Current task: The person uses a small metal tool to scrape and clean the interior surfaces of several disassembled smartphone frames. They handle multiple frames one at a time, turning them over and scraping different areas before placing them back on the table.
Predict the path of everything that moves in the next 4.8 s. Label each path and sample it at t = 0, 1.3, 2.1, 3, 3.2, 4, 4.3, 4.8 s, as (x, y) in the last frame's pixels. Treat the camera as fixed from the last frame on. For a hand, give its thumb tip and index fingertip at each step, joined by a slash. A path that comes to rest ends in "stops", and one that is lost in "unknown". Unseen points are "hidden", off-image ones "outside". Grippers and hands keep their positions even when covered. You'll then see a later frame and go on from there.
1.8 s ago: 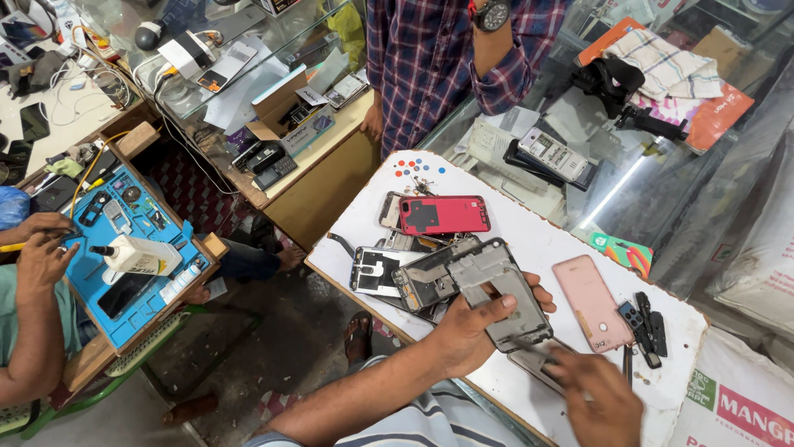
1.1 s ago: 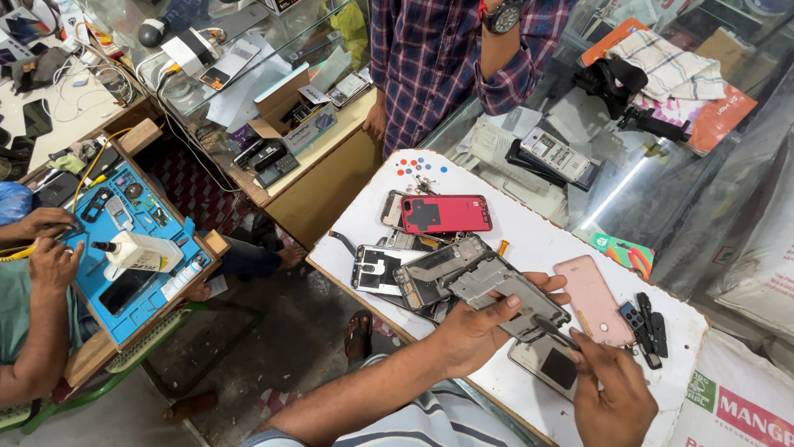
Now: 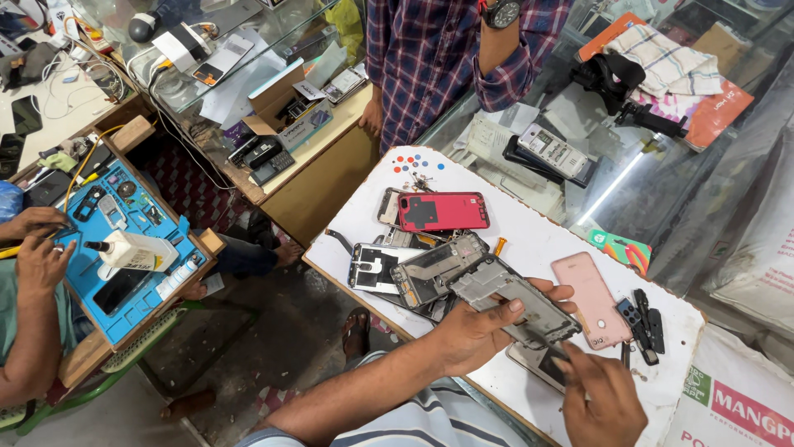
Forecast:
grey metal phone midframe: (516, 305) (527, 303) (539, 329) (537, 281) (543, 276) (558, 282) (561, 282) (563, 289)
small dark cleaning brush: (556, 351) (574, 357) (602, 344) (588, 318) (568, 313) (540, 319) (539, 318) (552, 321)
left hand: (518, 304)/(548, 286) (463, 258)/(541, 263) (491, 277)/(543, 294) (468, 264)/(509, 245) (471, 260)/(513, 238) (484, 262)/(523, 238) (489, 261)/(526, 237) (492, 267)/(532, 249)
right hand: (581, 369)/(582, 344) (585, 361)/(597, 343) (603, 360)/(616, 344) (592, 354)/(587, 335) (585, 347)/(583, 329) (572, 349)/(568, 328) (571, 347)/(572, 325) (568, 346)/(573, 335)

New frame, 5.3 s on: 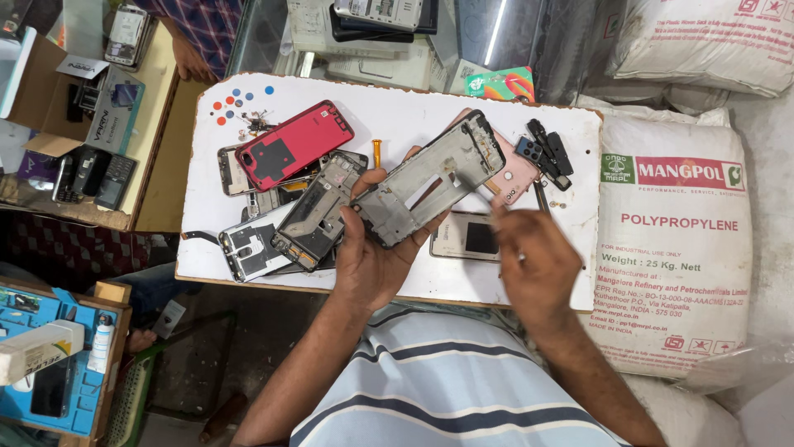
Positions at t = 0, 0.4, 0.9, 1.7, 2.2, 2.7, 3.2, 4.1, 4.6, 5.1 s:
grey metal phone midframe: (429, 179) (440, 185) (433, 189) (441, 195) (445, 194) (448, 197) (455, 200) (464, 174) (460, 161) (432, 161)
small dark cleaning brush: (486, 201) (464, 209) (460, 216) (465, 215) (471, 208) (491, 215) (488, 207) (545, 167) (508, 228) (477, 233)
left hand: (342, 209)/(381, 173) (364, 205)/(391, 184) (374, 222)/(385, 197) (386, 236)/(388, 201) (392, 220)/(407, 176) (407, 207)/(419, 181) (423, 206)/(430, 183) (438, 227)/(442, 179) (433, 213)/(452, 168) (418, 213)/(437, 162)
right hand: (498, 225)/(492, 208) (486, 228)/(483, 218) (488, 229)/(482, 216) (485, 236)/(477, 216) (490, 235)/(483, 223) (505, 240)/(496, 232) (520, 225)/(517, 228) (549, 194)/(546, 195) (507, 221)/(513, 218) (490, 242)/(501, 230)

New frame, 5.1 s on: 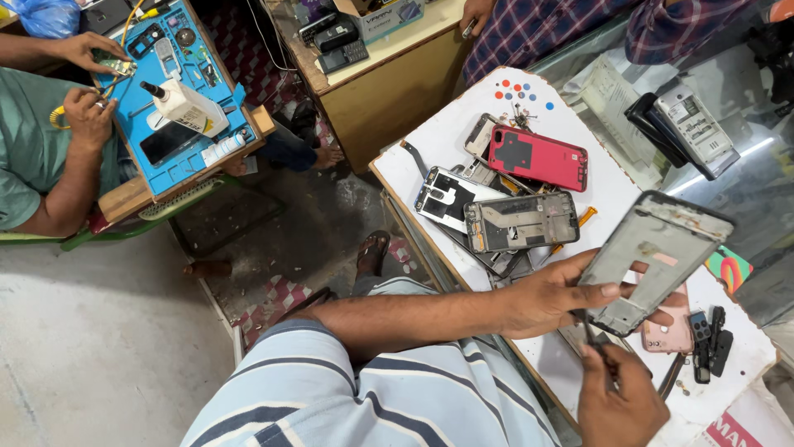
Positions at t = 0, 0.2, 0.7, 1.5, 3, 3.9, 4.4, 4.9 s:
grey metal phone midframe: (653, 263) (642, 258) (609, 265) (594, 250) (572, 229) (563, 228) (562, 229) (564, 234)
small dark cleaning brush: (591, 338) (612, 346) (621, 354) (587, 340) (574, 327) (542, 325) (569, 318) (565, 324)
left hand: (612, 289)/(641, 266) (621, 299)/(645, 277) (593, 272)/(633, 298) (595, 263)/(628, 283) (560, 236)/(607, 249) (552, 218)/(590, 241) (529, 207)/(585, 240) (527, 209)/(588, 249)
right hand: (597, 354)/(614, 354) (605, 353)/(616, 355) (604, 361)/(628, 360) (584, 350)/(610, 358) (565, 329)/(591, 337) (553, 328)/(574, 339) (564, 326)/(577, 339) (550, 334)/(569, 342)

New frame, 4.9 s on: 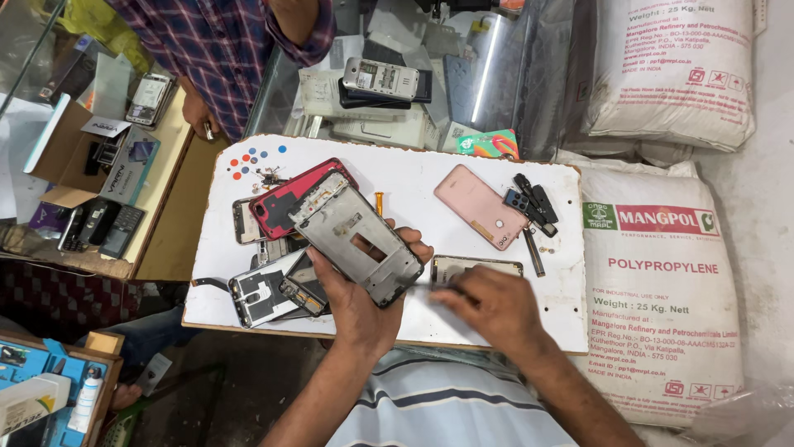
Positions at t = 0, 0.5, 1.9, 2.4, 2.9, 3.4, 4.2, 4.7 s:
grey metal phone midframe: (356, 238) (359, 234) (413, 237) (398, 232) (373, 214) (363, 210) (350, 210) (350, 210)
small dark cleaning brush: (434, 288) (431, 288) (504, 261) (504, 260) (505, 263) (510, 263) (512, 264) (492, 268)
left hand: (304, 252)/(388, 228) (307, 250)/(389, 221) (437, 267)/(410, 221) (417, 266)/(405, 208) (395, 244)/(367, 189) (386, 238)/(353, 191) (452, 292)/(429, 276) (451, 298)/(430, 279)
right hand: (429, 307)/(449, 298) (437, 298)/(455, 289) (495, 311)/(517, 251) (491, 312)/(520, 265) (497, 317)/(527, 267) (500, 311)/(529, 267) (503, 286)/(523, 276) (471, 304)/(496, 255)

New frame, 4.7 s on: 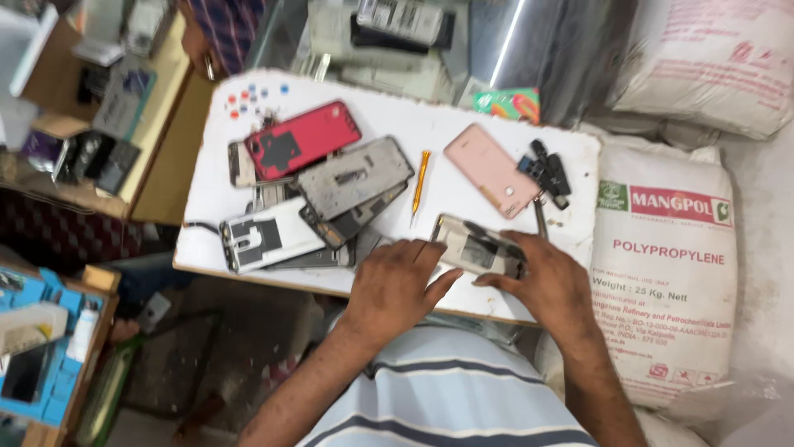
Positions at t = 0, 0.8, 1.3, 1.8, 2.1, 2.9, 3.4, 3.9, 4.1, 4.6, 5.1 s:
small dark cleaning brush: (502, 246) (534, 244) (592, 232) (610, 234) (580, 228) (513, 216) (465, 238) (340, 243) (345, 255) (344, 292) (426, 333)
beige phone housing with dark square: (479, 248) (485, 224) (477, 229) stops
black and tan phone frame: (354, 209) (354, 209) (354, 209) (354, 209) (354, 209) (354, 209) (354, 209) (352, 207) (354, 216) (346, 244) (362, 297)
left hand: (457, 275)/(437, 254) (458, 287)/(446, 232) (448, 277)/(451, 237) (405, 250)/(396, 189) (304, 278)/(268, 191) (249, 279)/(227, 204) (245, 285)/(226, 212) (252, 289)/(226, 215) (251, 289)/(229, 213) (255, 280)/(232, 209) (247, 274)/(218, 205)
right hand: (478, 281)/(507, 233) (518, 254)/(538, 243) (569, 240)/(571, 232) (567, 243)/(559, 239) (544, 234)/(539, 237) (491, 226)/(491, 220) (446, 230)/(451, 222) (375, 231)/(351, 228) (373, 233)/(360, 235) (373, 258)/(362, 256) (415, 293)/(389, 287)

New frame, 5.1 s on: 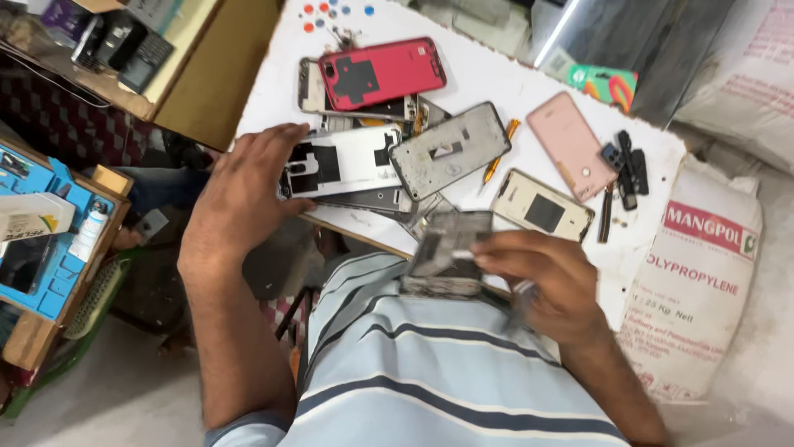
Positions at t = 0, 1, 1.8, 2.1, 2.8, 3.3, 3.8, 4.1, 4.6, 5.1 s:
grey metal phone midframe: (450, 150) (450, 150) (450, 150) (450, 150) (450, 150) (450, 150) (450, 150) (450, 150) (447, 135) (455, 147)
small dark cleaning brush: (517, 304) (512, 239) (553, 273) (585, 256) (610, 269) (528, 270) (490, 275) (493, 265) (467, 178) (444, 201)
black and tan phone frame: (452, 253) (536, 204) (527, 205) (527, 205) (527, 205) (527, 205) (527, 205) (527, 205) hidden hidden
white phone panel with black patches: (344, 163) (423, 194) (510, 263) (547, 229) (550, 209) stops
dark display panel with flex cable: (356, 196) (356, 196) (356, 196) (356, 196) (354, 179) (347, 182) (346, 181) (344, 185) (350, 185) (355, 179)
left hand: (309, 202)/(300, 119) (382, 242)/(372, 158) (479, 290)/(495, 220) (409, 239)/(405, 179) (323, 218)/(329, 130) (325, 220)/(308, 120) (317, 219)/(309, 124) (318, 225)/(304, 127) (322, 225)/(309, 140) (331, 217)/(315, 134)
right hand: (506, 262)/(491, 249) (514, 239)/(518, 227) (516, 298)/(537, 234) (557, 271)/(581, 221) (576, 260)/(570, 240) (510, 273)/(510, 250) (485, 283)/(476, 256) (485, 271)/(479, 244) (464, 181)/(458, 147) (479, 168)/(466, 156)

